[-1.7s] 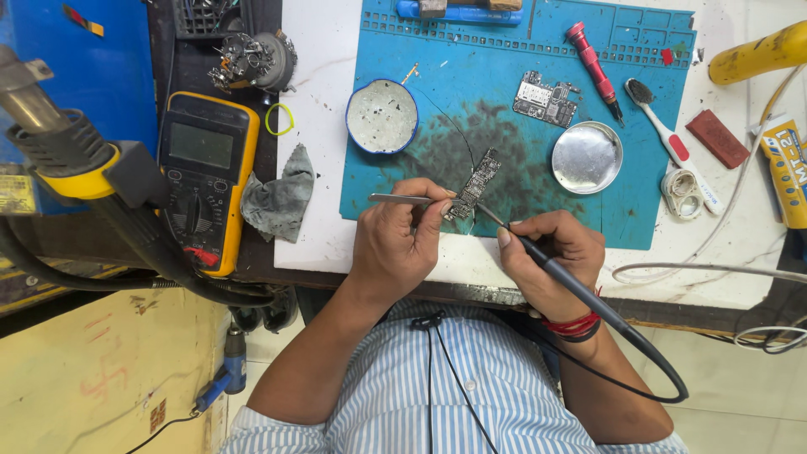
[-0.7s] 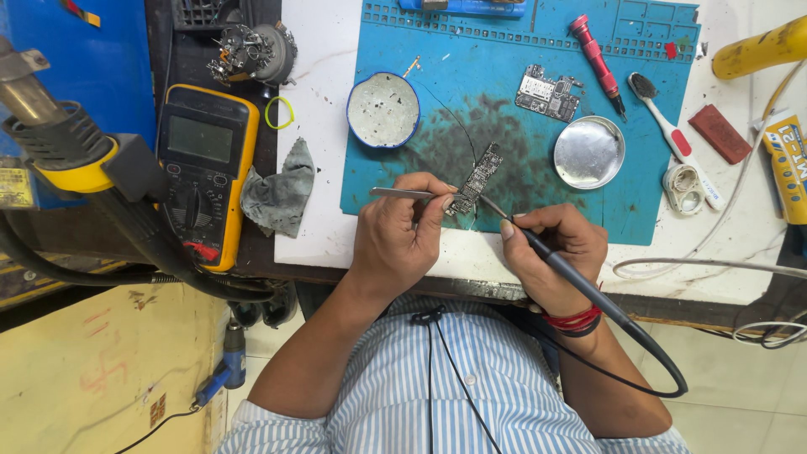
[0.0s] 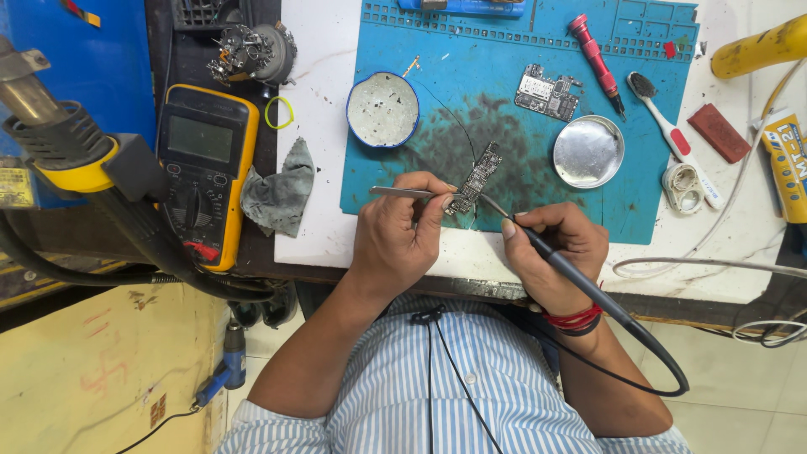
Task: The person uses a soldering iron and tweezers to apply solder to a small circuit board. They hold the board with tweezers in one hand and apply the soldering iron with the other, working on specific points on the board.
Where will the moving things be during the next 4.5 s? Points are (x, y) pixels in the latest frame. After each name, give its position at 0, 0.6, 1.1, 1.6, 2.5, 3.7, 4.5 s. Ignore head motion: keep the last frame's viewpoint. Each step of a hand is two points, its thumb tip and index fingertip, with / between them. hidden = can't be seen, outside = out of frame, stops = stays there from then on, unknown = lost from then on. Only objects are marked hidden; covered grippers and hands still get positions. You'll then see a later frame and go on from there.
soldering iron: (567, 270) (567, 271) (564, 269) (517, 275) (522, 274) (567, 270) (567, 270)
right hand: (509, 224)/(523, 221) (508, 224)/(520, 221) (507, 225)/(514, 210) (476, 228)/(485, 200) (488, 238)/(485, 217) (506, 224)/(518, 220) (506, 223)/(518, 220)

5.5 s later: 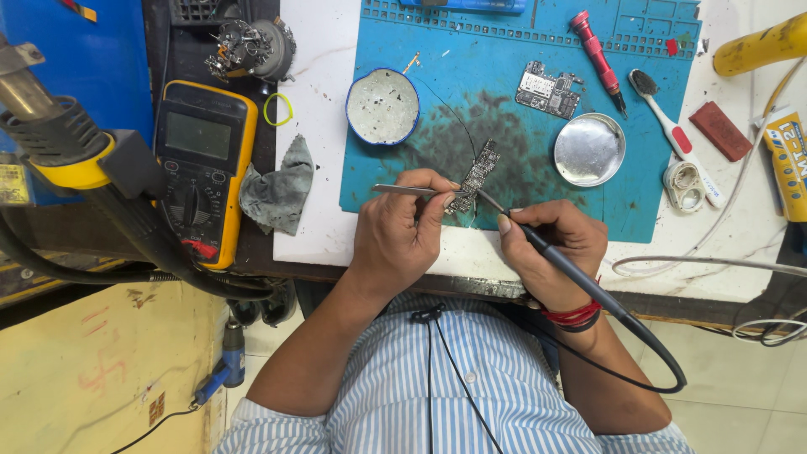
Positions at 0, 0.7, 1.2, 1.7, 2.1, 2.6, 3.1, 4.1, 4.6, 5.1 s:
soldering iron: (567, 269) (567, 268) (564, 267) (557, 273) (556, 274) (529, 259) (498, 245) (555, 268) stops
metal tweezers: (415, 192) (414, 190) (414, 190) (414, 189) (415, 190) (404, 185) (386, 180) (408, 192) stops
long narrow circuit board: (475, 178) (475, 178) (475, 178) (474, 177) (474, 176) (474, 177) (469, 177) (460, 189) stops
left hand: (450, 194)/(440, 187) (449, 194)/(439, 188) (449, 194)/(439, 190) (449, 194)/(439, 188) (449, 194)/(438, 188) (435, 184)/(427, 181) (423, 181)/(418, 176) (442, 193)/(437, 188) stops
right hand: (506, 221)/(517, 218) (504, 220)/(515, 214) (503, 220)/(515, 214) (500, 222)/(513, 217) (503, 221)/(517, 217) (499, 207)/(503, 186) (459, 216)/(489, 169) (497, 224)/(513, 221) stops

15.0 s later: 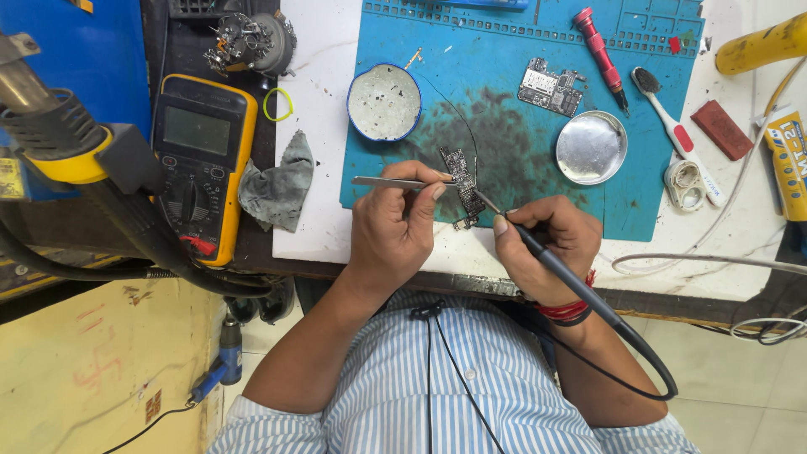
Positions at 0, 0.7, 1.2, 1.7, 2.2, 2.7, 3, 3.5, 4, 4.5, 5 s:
soldering iron: (559, 266) (546, 271) (546, 272) (546, 270) (540, 273) (539, 272) (539, 273) (515, 253) (514, 251) (562, 265) (557, 267)
right hand: (502, 218)/(517, 218) (491, 221)/(508, 220) (490, 221)/(506, 218) (491, 221)/(505, 217) (489, 223)/(505, 219) (490, 223)/(507, 222) (490, 223)/(506, 221) (469, 217)/(495, 185) (483, 216)/(507, 174) (506, 212)/(520, 208) (496, 218)/(512, 217)

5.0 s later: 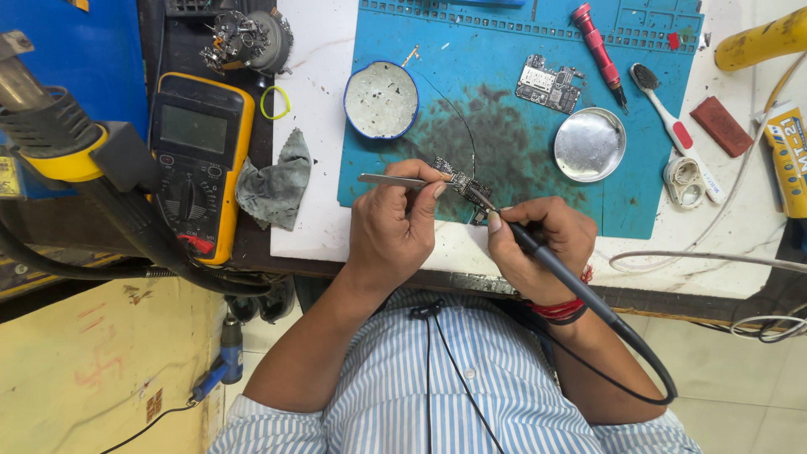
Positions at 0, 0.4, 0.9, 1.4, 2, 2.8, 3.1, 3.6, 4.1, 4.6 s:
right hand: (494, 216)/(511, 215) (489, 214)/(505, 213) (489, 215)/(504, 212) (488, 216)/(504, 211) (488, 216)/(504, 211) (491, 216)/(508, 213) (491, 216)/(507, 212) (489, 216)/(505, 213) (489, 215)/(505, 212) (516, 201)/(531, 198)

